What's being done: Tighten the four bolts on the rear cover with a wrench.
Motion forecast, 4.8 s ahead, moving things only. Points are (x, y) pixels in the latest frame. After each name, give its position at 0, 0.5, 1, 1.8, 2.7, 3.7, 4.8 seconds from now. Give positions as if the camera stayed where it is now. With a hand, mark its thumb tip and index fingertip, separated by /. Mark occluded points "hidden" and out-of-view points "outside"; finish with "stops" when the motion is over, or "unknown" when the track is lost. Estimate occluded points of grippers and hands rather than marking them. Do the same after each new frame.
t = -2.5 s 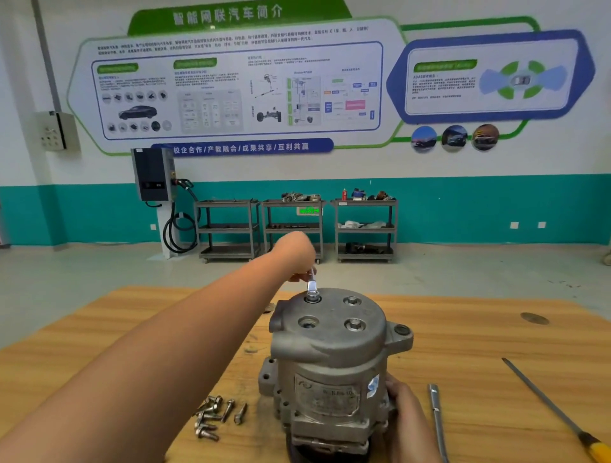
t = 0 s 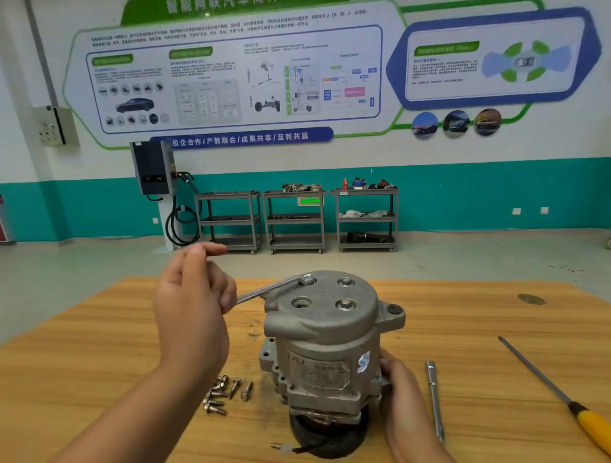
silver offset ring wrench: (246, 297) hidden hidden (287, 256) (259, 215) (161, 419) (265, 279)
silver hex flange bolt: (169, 433) (169, 433) (169, 433) (169, 433) (169, 433) (161, 456) hidden
right hand: (368, 355)/(350, 347) (371, 359)/(355, 349) (359, 355)/(362, 348) (367, 360)/(361, 351) (371, 364)/(356, 357) (380, 359)/(363, 353) (377, 357)/(354, 345)

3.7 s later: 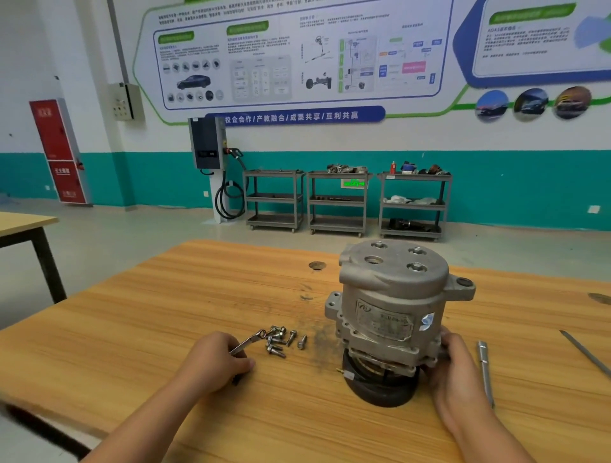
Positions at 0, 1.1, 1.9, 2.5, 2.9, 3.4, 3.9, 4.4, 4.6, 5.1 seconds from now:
silver offset ring wrench: (234, 350) (338, 238) (338, 237) (323, 217) (328, 224) (325, 225) (325, 232) (324, 229) (324, 231) (356, 233)
silver hex flange bolt: (238, 377) hidden hidden (370, 253) (370, 253) (372, 252) (374, 251) (370, 254) (369, 255) (359, 258)
left hand: (255, 357)/(244, 360) (376, 249)/(373, 245) (372, 246)/(375, 234) (312, 193)/(322, 188) (328, 212)/(321, 190) (319, 217)/(307, 194) (320, 227)/(300, 209) (315, 226)/(301, 205) (318, 225)/(307, 205) (361, 218)/(371, 215)
right hand: (434, 328)/(419, 320) (430, 327)/(410, 313) (432, 328)/(412, 311) (421, 321)/(409, 319) (432, 330)/(414, 314) (433, 326)/(415, 314) (433, 325)/(413, 312) (431, 327)/(413, 312) (431, 328)/(414, 313) (424, 333)/(406, 312)

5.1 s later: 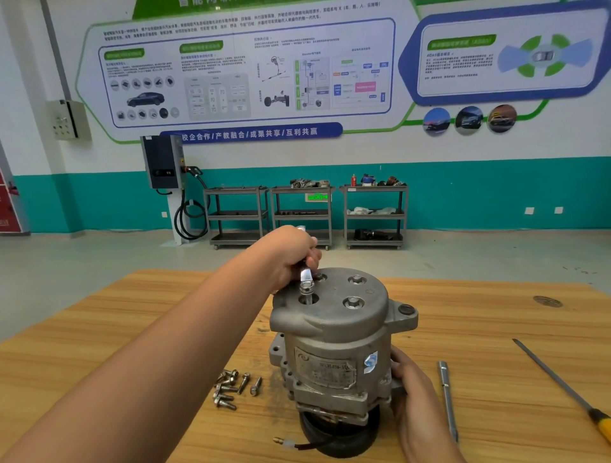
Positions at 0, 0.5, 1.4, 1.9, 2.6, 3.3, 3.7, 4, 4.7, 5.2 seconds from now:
silver offset ring wrench: (305, 263) (383, 279) (245, 294) (296, 263) (302, 283) (315, 329) (249, 289) (281, 261) (383, 284) (247, 305)
silver hex flange bolt: (307, 292) (309, 293) (313, 297) (317, 291) (320, 292) (324, 295) (315, 295) (317, 290) (323, 287) (316, 298)
left hand: (310, 246)/(319, 243) (405, 275)/(419, 277) (206, 249)/(229, 284) (293, 238)/(294, 240) (364, 253)/(362, 243) (352, 334)/(355, 371) (201, 270)/(215, 256) (265, 241)/(275, 243) (468, 285)/(455, 285) (208, 294)/(236, 312)
right hand: (384, 365)/(364, 342) (389, 357)/(371, 337) (393, 359)/(370, 341) (392, 357)/(371, 340) (386, 365)/(368, 343) (392, 352)/(367, 341) (392, 358)/(371, 343) (392, 359)/(370, 343) (389, 352)/(369, 355) (391, 357)/(371, 344)

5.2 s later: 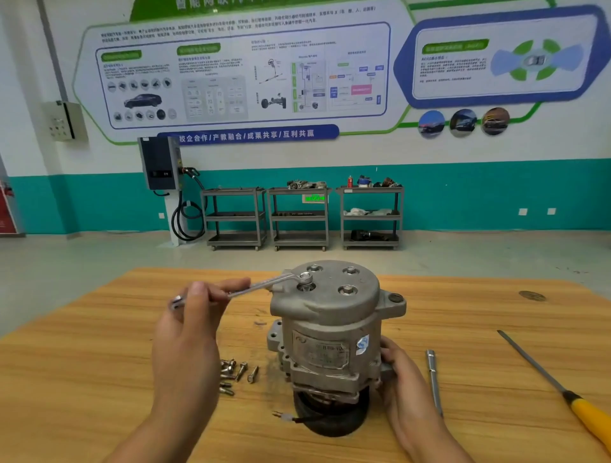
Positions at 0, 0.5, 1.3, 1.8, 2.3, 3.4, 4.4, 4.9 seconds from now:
silver offset ring wrench: (243, 290) (318, 254) (264, 303) (278, 257) (316, 259) (251, 293) (314, 260) (363, 288)
left hand: (208, 280)/(234, 294) (327, 234)/(332, 245) (255, 295)/(273, 331) (263, 236)/(271, 236) (327, 229)/(330, 228) (182, 279)/(218, 311) (319, 237)/(321, 241) (464, 277)/(435, 292)

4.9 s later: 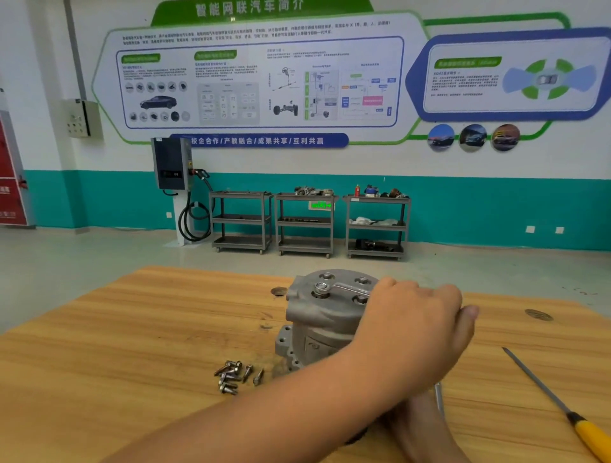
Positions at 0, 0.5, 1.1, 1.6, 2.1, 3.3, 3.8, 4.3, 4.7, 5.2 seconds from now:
silver offset ring wrench: (374, 298) (271, 305) (292, 258) (370, 279) (317, 322) (315, 269) (382, 287) (313, 316) (263, 278) (330, 275)
left hand: (474, 293)/(444, 306) (234, 316)/(268, 325) (281, 232)/(286, 240) (430, 285)/(429, 292) (343, 312)/(380, 334) (325, 234)/(325, 238) (454, 293)/(443, 283) (328, 321)/(371, 332) (229, 260)/(233, 255) (347, 243)/(347, 252)

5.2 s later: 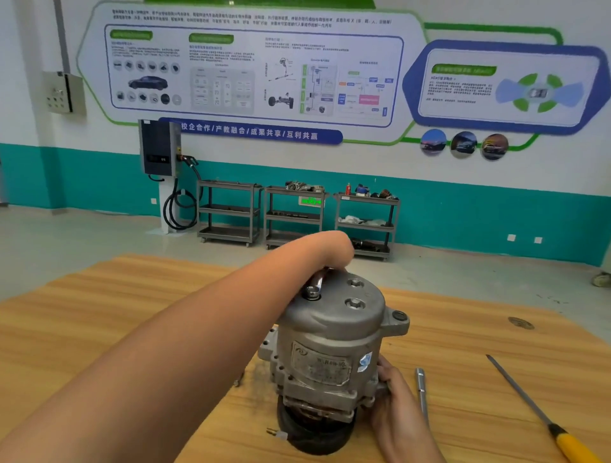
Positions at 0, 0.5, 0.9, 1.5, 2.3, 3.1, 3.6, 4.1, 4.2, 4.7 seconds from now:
silver offset ring wrench: (321, 274) (365, 318) (247, 278) (340, 272) (253, 274) (377, 307) (236, 337) (220, 275) (228, 280) (297, 292)
left hand: (340, 242)/(339, 251) (444, 369)/(412, 363) (219, 264)/(235, 266) (361, 258)/(356, 261) (221, 251)/(232, 264) (453, 334)/(446, 329) (213, 291)/(237, 349) (142, 226)/(186, 251) (155, 231)/(192, 259) (248, 219)/(282, 264)
right hand: (364, 364)/(351, 342) (370, 351)/(349, 338) (370, 366)/(356, 341) (362, 365)/(348, 341) (366, 365)/(353, 342) (375, 356)/(354, 346) (370, 366)/(351, 344) (371, 364)/(352, 344) (377, 363)/(358, 344) (286, 272)/(288, 228)

